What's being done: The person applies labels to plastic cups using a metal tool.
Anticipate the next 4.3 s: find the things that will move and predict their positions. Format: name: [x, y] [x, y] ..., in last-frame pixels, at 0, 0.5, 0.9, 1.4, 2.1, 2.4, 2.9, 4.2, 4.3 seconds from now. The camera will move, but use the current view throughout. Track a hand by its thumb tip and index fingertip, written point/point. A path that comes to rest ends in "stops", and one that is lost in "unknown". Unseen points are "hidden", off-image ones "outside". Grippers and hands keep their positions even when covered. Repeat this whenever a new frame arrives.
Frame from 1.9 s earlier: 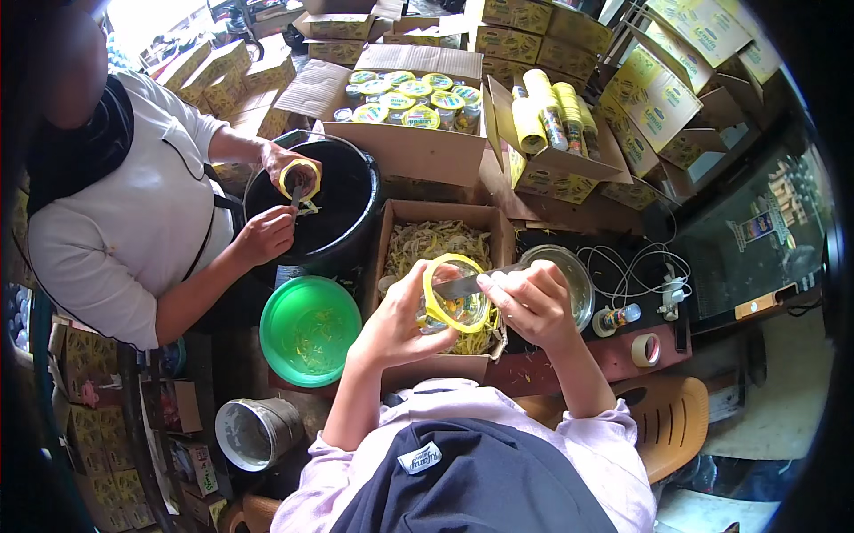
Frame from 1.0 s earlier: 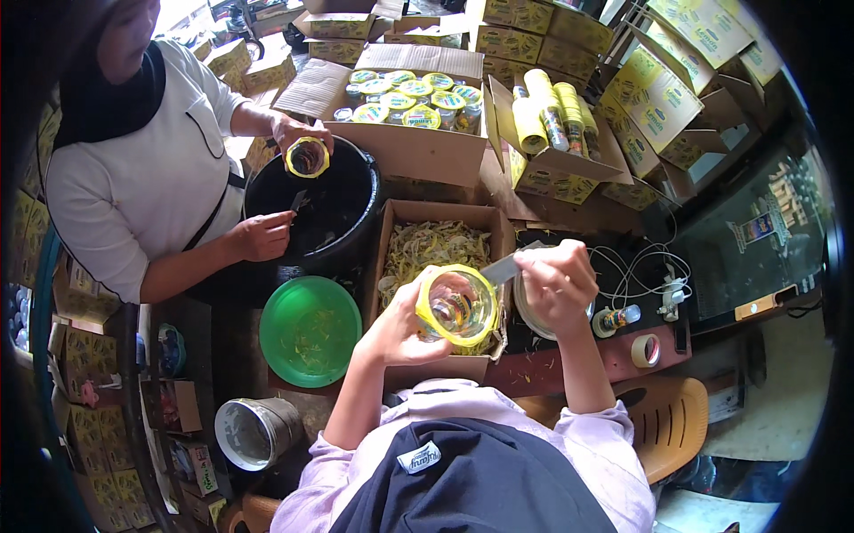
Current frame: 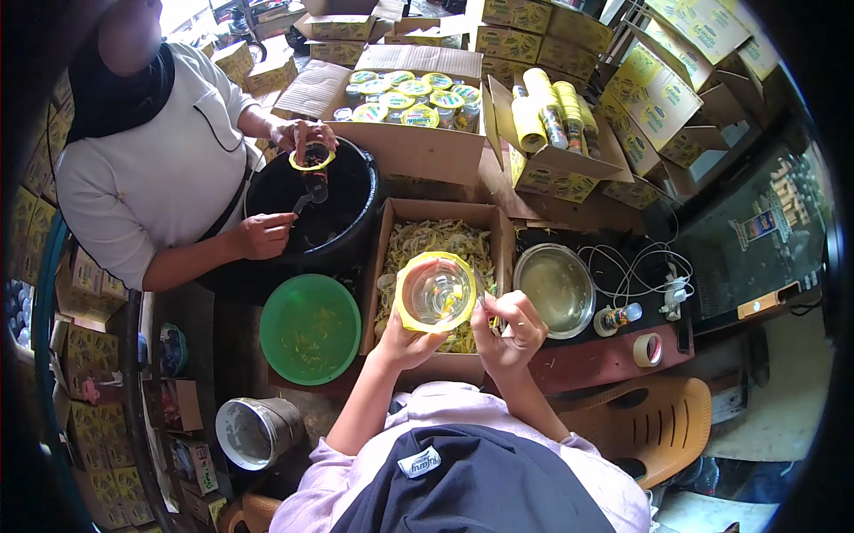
clear printed plastic cup with yellow rim: [436, 293] [441, 300] [442, 301] [446, 309] [449, 290] [440, 288] [442, 290] [450, 305] [451, 306]
small metal knife: [484, 297] [486, 290] [484, 284] [484, 289] [488, 272] [484, 286] stops
left hand: [454, 324]/[432, 262] [453, 329]/[441, 269] [466, 330]/[449, 274] [465, 337]/[457, 286] [464, 322]/[448, 266] [463, 312]/[438, 265] [458, 312]/[439, 267] [461, 330]/[448, 280] [461, 331]/[448, 280]
right hand: [477, 305]/[481, 297] [485, 302]/[486, 290] [483, 301]/[487, 293] [487, 302]/[488, 291] [489, 290]/[491, 284] [485, 297]/[488, 293] [484, 297]/[488, 290] [493, 304]/[491, 291] [492, 303]/[491, 290]

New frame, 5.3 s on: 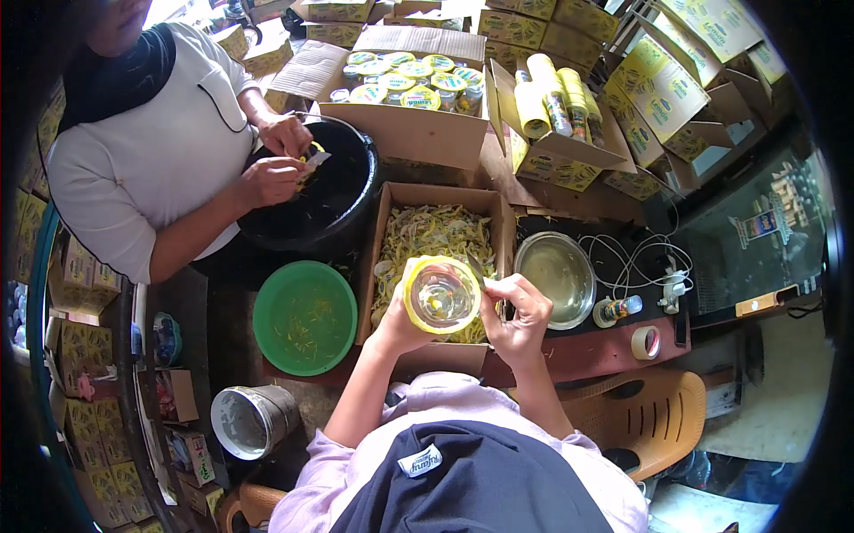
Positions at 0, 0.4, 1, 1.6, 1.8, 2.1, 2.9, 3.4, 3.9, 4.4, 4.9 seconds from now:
clear printed plastic cup with yellow rim: [442, 294] [437, 287] [440, 281] [448, 293] [451, 294] [446, 287] [450, 296] [455, 303] [446, 301] [449, 306] [430, 307]
small metal knife: [484, 277] [489, 265] [483, 283] [488, 275] [489, 271] [489, 288] [490, 274] [489, 270] [486, 274] [483, 270] [470, 295]
left hand: [467, 319]/[453, 274] [466, 320]/[437, 264] [466, 314]/[433, 256] [465, 319]/[445, 265] [468, 328]/[443, 264] [471, 323]/[433, 259] [467, 330]/[451, 267] [462, 341]/[457, 274] [469, 335]/[454, 272] [456, 343]/[455, 280] [448, 338]/[432, 282]
right hand: [484, 293]/[485, 280] [489, 289]/[494, 284] [480, 297]/[486, 289] [485, 292]/[491, 288] [488, 290]/[495, 285] [486, 303]/[493, 298] [492, 293]/[495, 287] [493, 291]/[493, 282] [488, 294]/[489, 288] [486, 295]/[489, 289] [471, 316]/[475, 311]

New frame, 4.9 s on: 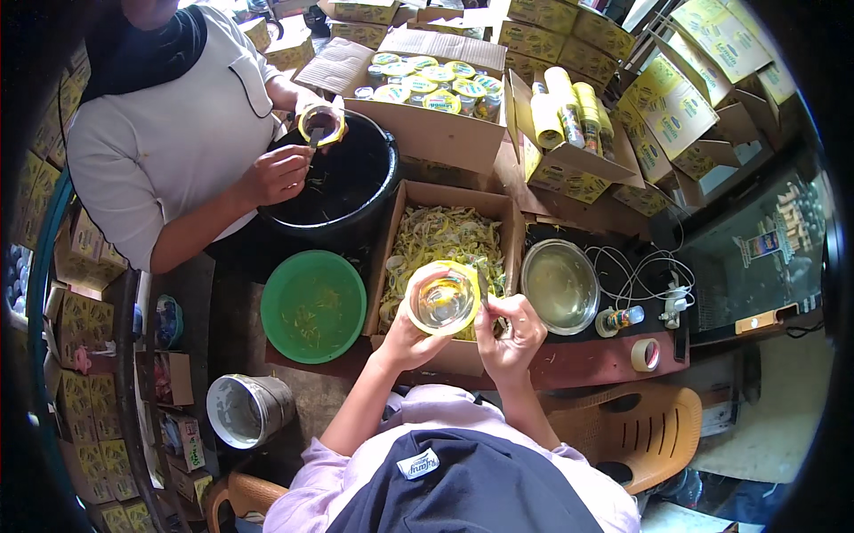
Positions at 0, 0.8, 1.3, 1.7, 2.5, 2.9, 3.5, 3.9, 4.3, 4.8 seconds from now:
clear printed plastic cup with yellow rim: [443, 297] [455, 304] [457, 305] [463, 308] [463, 285] [466, 289] [465, 295] [463, 278] stops
small metal knife: [483, 286] [497, 303] [494, 289] [500, 283] [505, 270] [507, 271] [502, 266] [503, 263] [505, 270] [509, 260]
left hand: [459, 329]/[447, 273] [473, 327]/[461, 286] [474, 326]/[463, 285] [475, 337]/[475, 290] [481, 313]/[472, 263] [482, 317]/[477, 268] [479, 325]/[479, 273] [478, 311]/[458, 258] [472, 301]/[454, 247] [478, 309]/[459, 253]
right hand: [483, 307]/[488, 302] [497, 317]/[501, 316] [502, 308]/[505, 302] [502, 305]/[504, 294] [500, 291]/[506, 286] [502, 291]/[508, 287] [503, 291]/[505, 280] [504, 286]/[509, 283] stops

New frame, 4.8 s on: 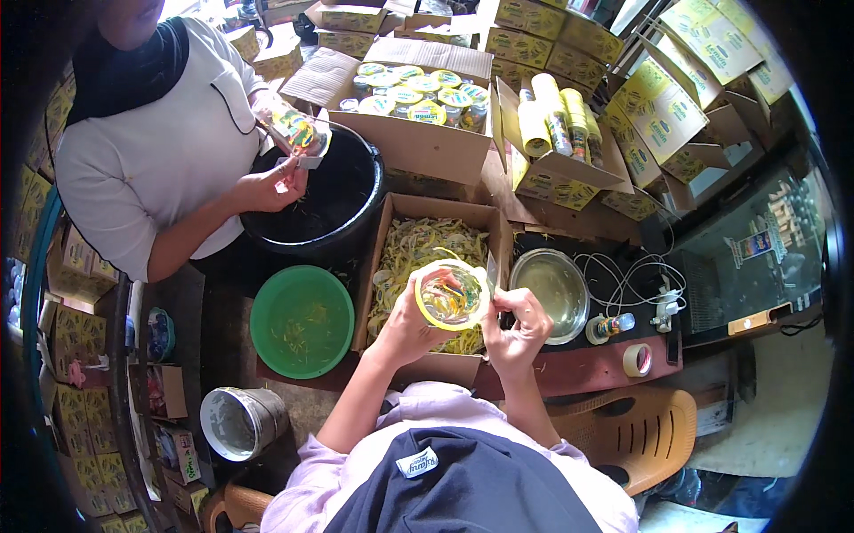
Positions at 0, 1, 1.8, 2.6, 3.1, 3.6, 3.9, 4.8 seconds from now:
small metal knife: [492, 277] [473, 292] [474, 285] [488, 291] [485, 291] [490, 281] [483, 275] [482, 291]
right hand: [489, 300]/[495, 299] [492, 306]/[488, 294] [493, 298]/[490, 289] [482, 311]/[487, 307] [475, 315]/[484, 309] [487, 301]/[493, 296] [484, 302]/[487, 292] [477, 306]/[485, 302]

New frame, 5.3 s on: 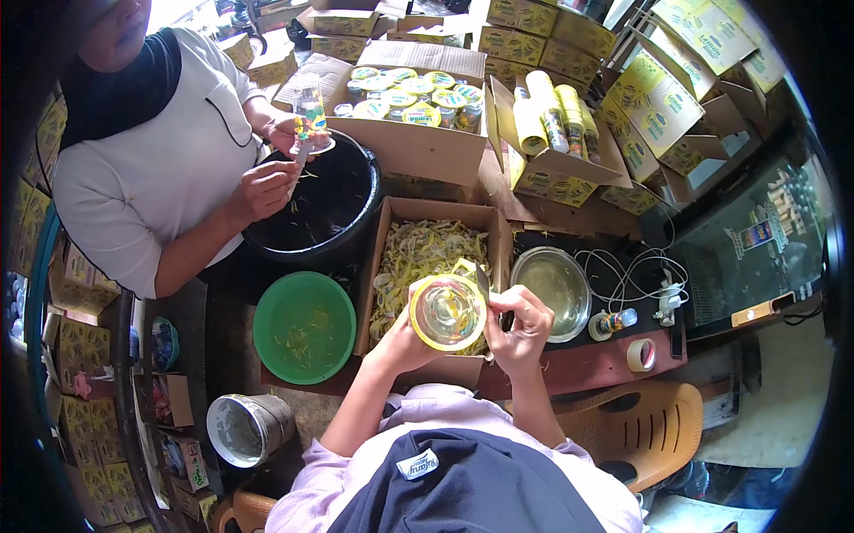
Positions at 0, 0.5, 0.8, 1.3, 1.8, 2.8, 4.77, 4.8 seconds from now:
clear printed plastic cup with yellow rim: [447, 313] [436, 300] [441, 307] [446, 314] [432, 308] [402, 296] [487, 267] [487, 267]
small metal knife: [484, 285] [481, 292] [482, 288] [484, 288] [509, 265] [502, 310] [491, 302] [491, 302]
left hand: [459, 341]/[454, 290] [458, 325]/[434, 276] [454, 335]/[435, 277] [461, 351]/[452, 286] [434, 333]/[434, 275] [397, 295]/[389, 259] [364, 271]/[345, 261] [362, 272]/[343, 262]
right hand: [484, 306]/[487, 299] [480, 311]/[484, 303] [481, 309]/[484, 302] [482, 309]/[486, 301] [498, 286]/[505, 278] [505, 315]/[514, 299] [496, 289]/[495, 260] [498, 287]/[496, 258]

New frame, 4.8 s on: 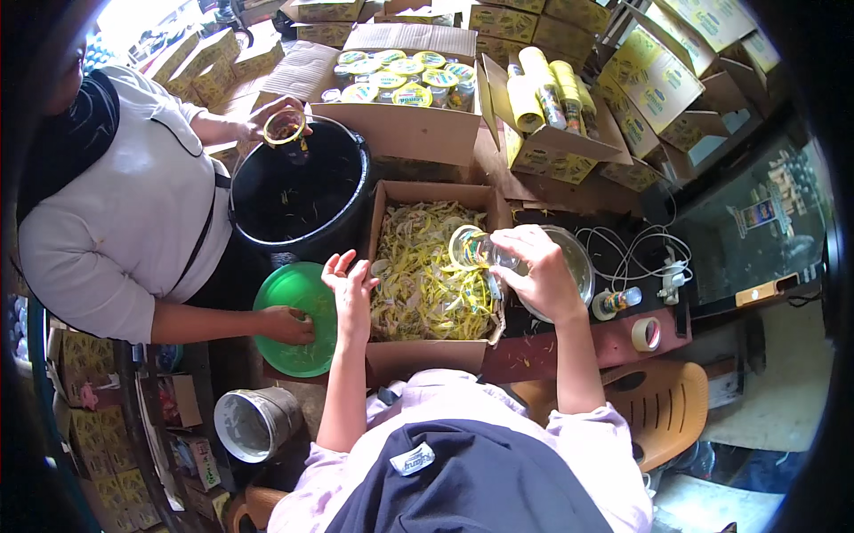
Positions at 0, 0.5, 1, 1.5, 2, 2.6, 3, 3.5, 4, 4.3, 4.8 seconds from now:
clear printed plastic cup with yellow rim: [486, 252] [514, 224] [512, 284] [656, 293] [613, 301] [609, 301] [619, 296] stops
left hand: [357, 262]/[338, 252] [397, 274]/[386, 258] [478, 322]/[471, 261] [434, 289]/[410, 245] [425, 289]/[409, 256] [443, 279]/[430, 242] [429, 286]/[405, 249] [330, 321]/[292, 300] [333, 320]/[318, 301] [356, 301]/[345, 282] [378, 286]/[364, 267]
right hand: [498, 272]/[494, 242] [526, 261]/[535, 229] [539, 293]/[555, 240] [651, 292]/[665, 291] [596, 303]/[613, 306] [589, 307]/[608, 305] [582, 312]/[594, 304] [505, 286]/[510, 289] [470, 227]/[475, 207] [446, 126]/[457, 109] [390, 118]/[426, 88]

